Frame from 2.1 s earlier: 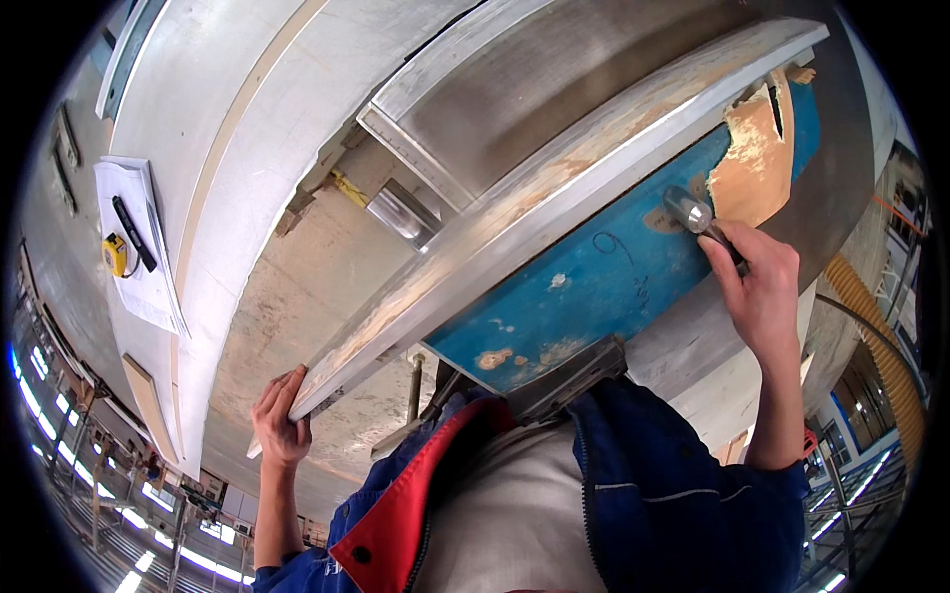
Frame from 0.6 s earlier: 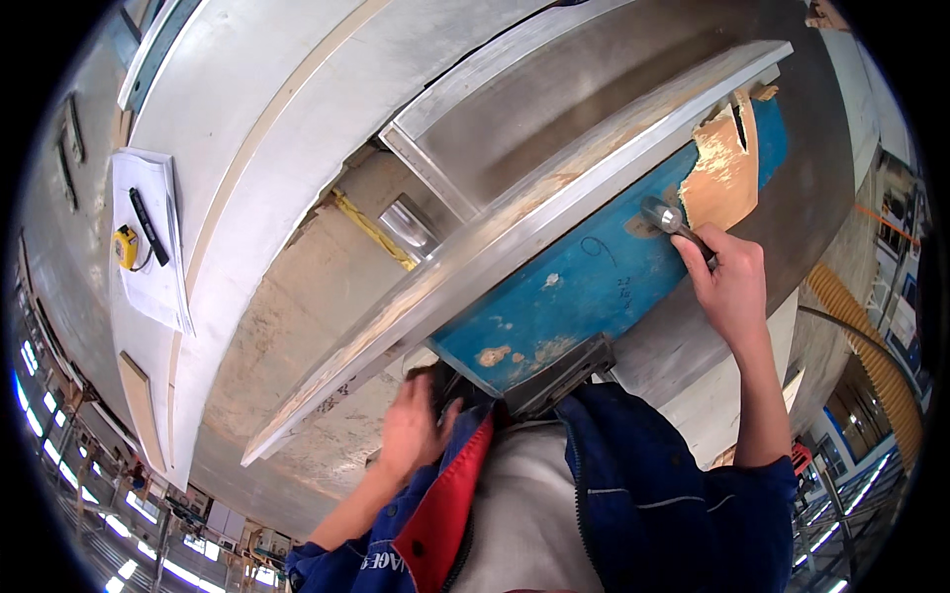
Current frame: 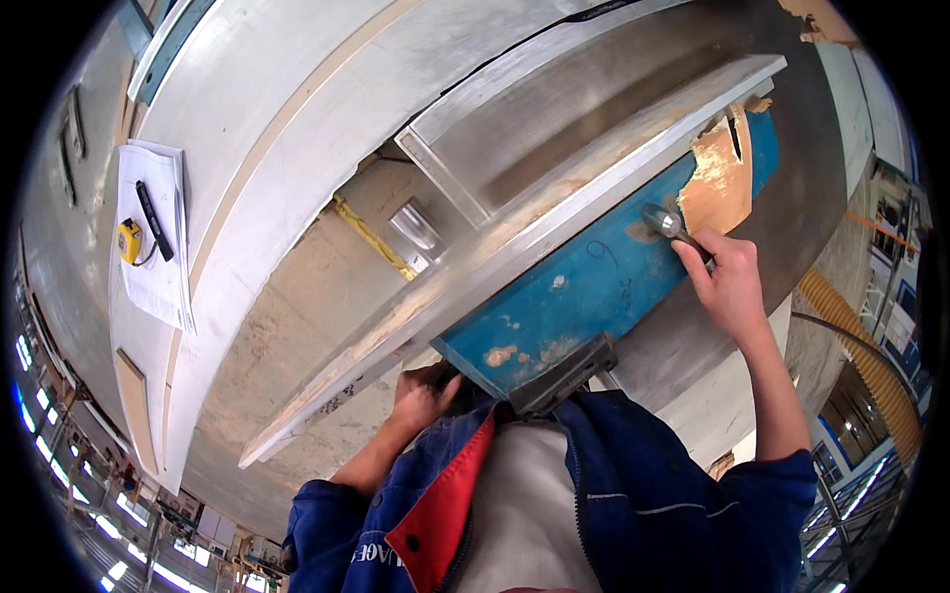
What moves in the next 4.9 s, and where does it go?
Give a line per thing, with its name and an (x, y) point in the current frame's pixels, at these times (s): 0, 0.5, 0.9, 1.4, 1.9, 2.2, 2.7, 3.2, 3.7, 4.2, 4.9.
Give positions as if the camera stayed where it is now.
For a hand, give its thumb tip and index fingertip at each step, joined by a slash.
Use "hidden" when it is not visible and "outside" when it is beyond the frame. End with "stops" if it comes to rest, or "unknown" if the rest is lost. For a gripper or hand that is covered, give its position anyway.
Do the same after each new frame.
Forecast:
left hand: (457, 380)/(452, 371) (458, 370)/(453, 365) (451, 369)/(452, 378) (455, 371)/(451, 370) (454, 379)/(450, 372) (453, 374)/(456, 378) (444, 385)/(446, 373) (390, 365)/(318, 292) (380, 391)/(332, 364) (304, 379)/(271, 326) (303, 413)/(299, 377)

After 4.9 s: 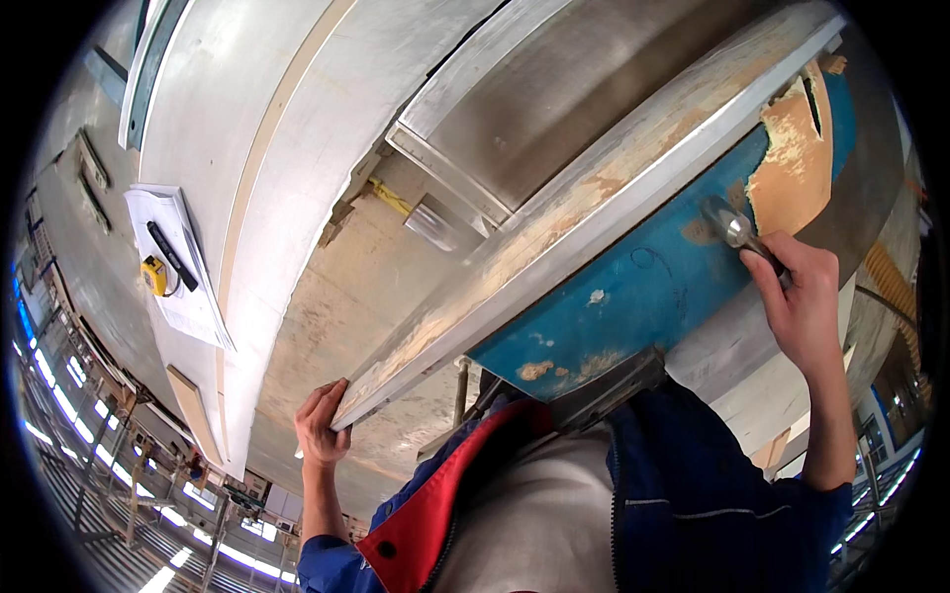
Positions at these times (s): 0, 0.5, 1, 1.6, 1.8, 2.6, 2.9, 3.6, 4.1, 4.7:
left hand: (348, 420)/(342, 384) (345, 421)/(343, 381) (349, 419)/(344, 382) (350, 412)/(347, 379) (349, 420)/(344, 386) (343, 424)/(341, 390) (344, 424)/(340, 389) (366, 420)/(343, 391) (513, 388)/(502, 376) (504, 373)/(498, 366)

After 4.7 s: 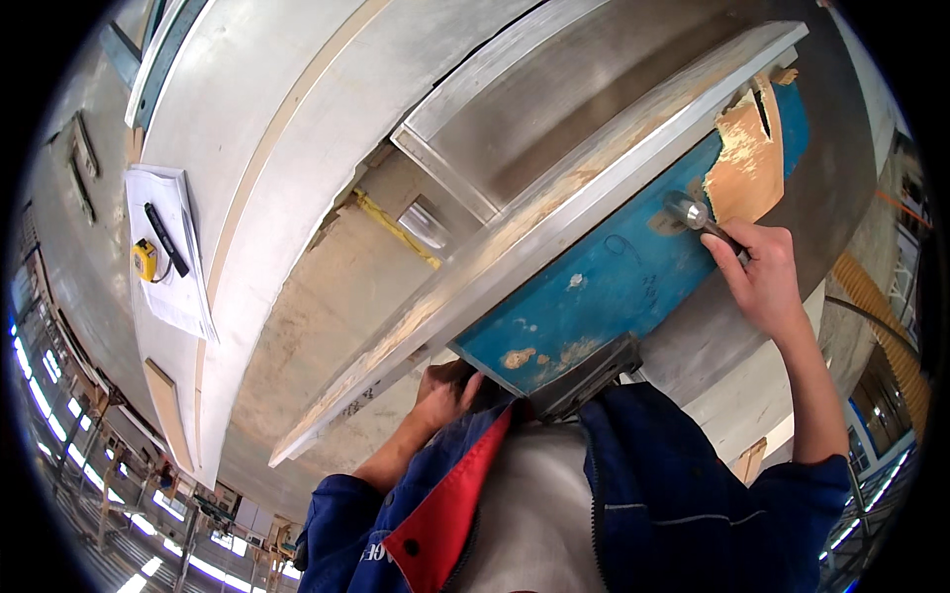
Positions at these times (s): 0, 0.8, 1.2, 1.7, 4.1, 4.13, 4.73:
aluminium saw rip fence with blue carriage: (566, 246) (561, 250) (564, 251) (567, 253) (604, 114) stops
left hand: (480, 376)/(475, 369) (478, 378)/(475, 369) (478, 376)/(476, 367) (478, 375)/(477, 370) (438, 460)/(441, 454) (437, 462)/(440, 457) (402, 486)/(406, 484)
right hand: (711, 240)/(724, 244) (710, 242)/(725, 246) (712, 243)/(724, 245) (712, 241)/(726, 246) (368, 449)/(364, 440) (373, 442)/(372, 434) (307, 382)/(306, 374)

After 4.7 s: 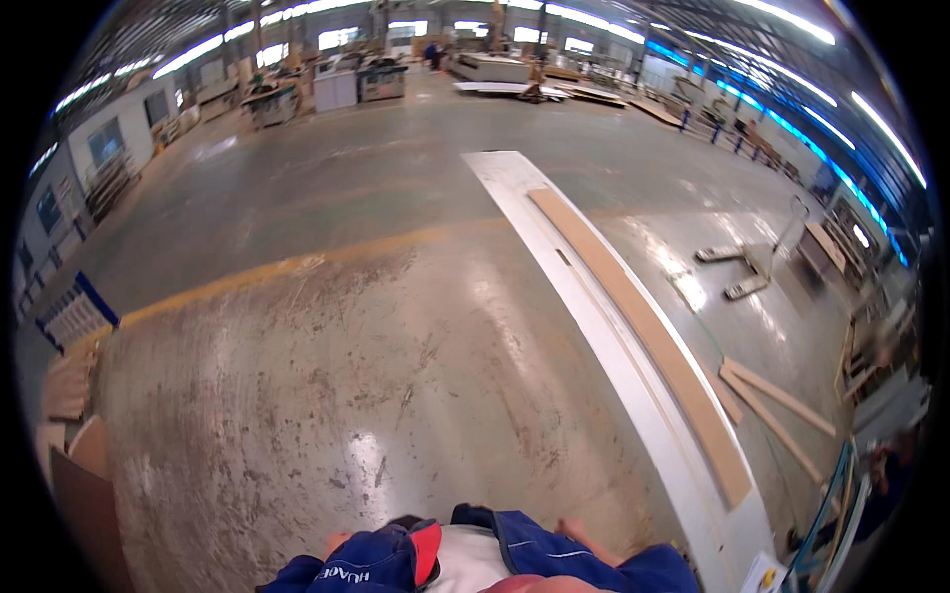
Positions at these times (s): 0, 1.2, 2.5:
left hand: (338, 538)/(338, 542) (333, 288)/(333, 292) (452, 293)/(446, 295)
right hand: (542, 528)/(545, 527) (464, 316)/(464, 321) (458, 442)/(456, 443)

